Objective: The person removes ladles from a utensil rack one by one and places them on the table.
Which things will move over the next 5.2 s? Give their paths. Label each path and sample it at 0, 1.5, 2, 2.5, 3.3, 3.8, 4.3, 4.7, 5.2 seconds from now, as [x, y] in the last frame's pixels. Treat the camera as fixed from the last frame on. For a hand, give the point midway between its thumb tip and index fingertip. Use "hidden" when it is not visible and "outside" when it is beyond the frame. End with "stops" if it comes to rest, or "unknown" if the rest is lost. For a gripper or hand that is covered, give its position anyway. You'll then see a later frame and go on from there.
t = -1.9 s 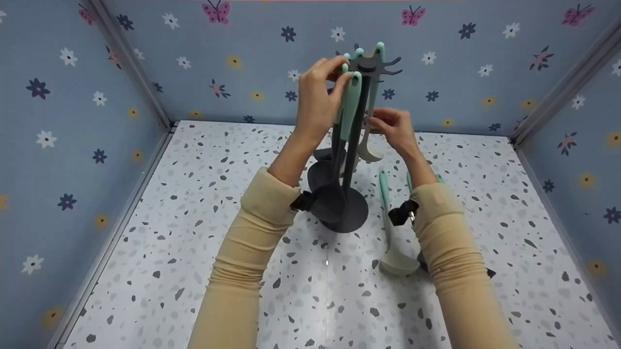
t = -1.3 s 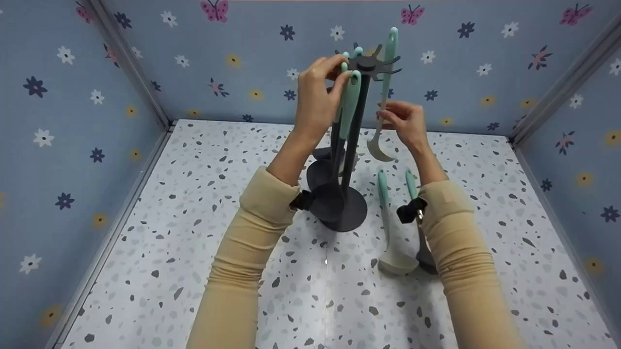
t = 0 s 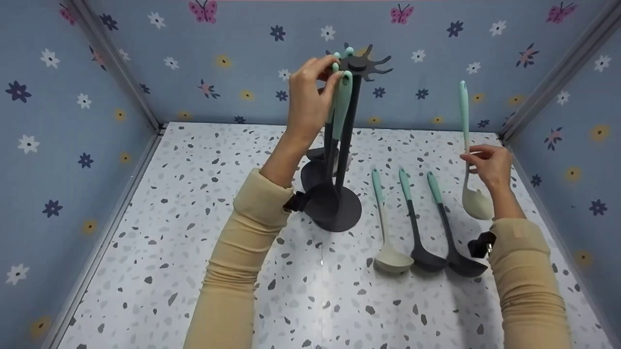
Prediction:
beige ladle with mint handle: [468, 157] [486, 212] [478, 215] [474, 218] [476, 224] stops
right hand: [456, 148] [475, 209] [471, 216] [468, 221] [466, 198] [454, 170] [438, 133] [424, 101] [397, 63]

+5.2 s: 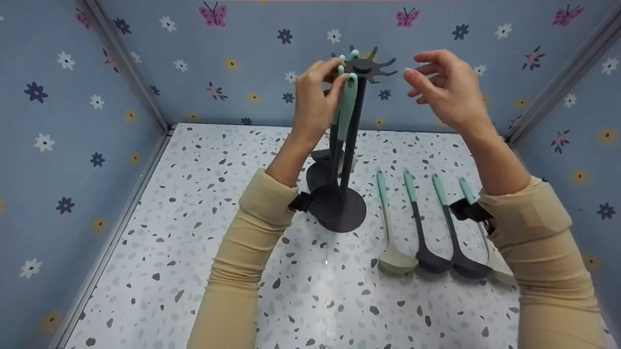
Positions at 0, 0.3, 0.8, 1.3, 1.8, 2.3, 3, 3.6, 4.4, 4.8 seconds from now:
left hand: [342, 66] [341, 67] [342, 66] [341, 67] [341, 66] [327, 65] [332, 132] [335, 161] [335, 166] [334, 166]
right hand: [402, 65] [383, 55] [370, 57] stops

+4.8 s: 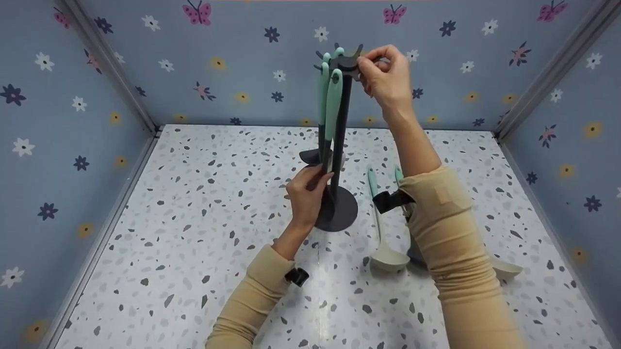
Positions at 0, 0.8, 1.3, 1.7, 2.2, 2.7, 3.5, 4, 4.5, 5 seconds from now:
black ladle with mint handle: [327, 147] [300, 154] [286, 171] [286, 189] [286, 204] [288, 212] stops
left hand: [322, 166] [299, 171] [283, 184] [282, 198] [280, 212] [279, 219] [282, 221] [283, 210] [294, 184] [305, 159]

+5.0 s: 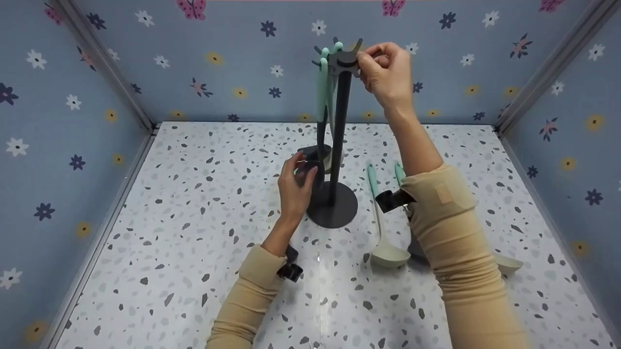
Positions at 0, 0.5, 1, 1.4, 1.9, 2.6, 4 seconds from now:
black ladle with mint handle: [321, 126] [320, 127] [320, 128] [320, 127] [313, 129] [287, 129] [253, 191]
left hand: [303, 155] [317, 143] [317, 143] [314, 145] [309, 143] [285, 147] [246, 198]

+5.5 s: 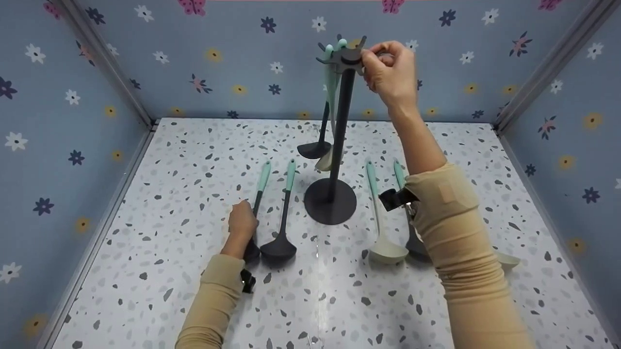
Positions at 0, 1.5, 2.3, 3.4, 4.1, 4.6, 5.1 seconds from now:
left hand: [244, 212] [267, 140] [308, 46] [321, 41] [312, 48] [329, 63] [335, 70]
right hand: [358, 53] [364, 51] [372, 45] [371, 57] [369, 49] stops

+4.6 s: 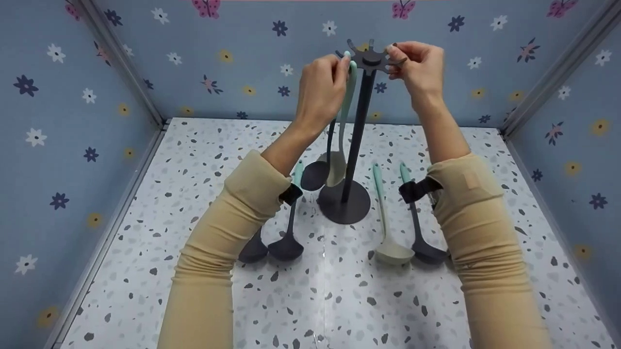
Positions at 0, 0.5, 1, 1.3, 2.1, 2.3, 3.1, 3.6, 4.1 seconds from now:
left hand: [342, 65] [348, 73] [348, 76] [341, 90] [324, 143] [325, 149] [329, 155] [327, 156] [322, 154]

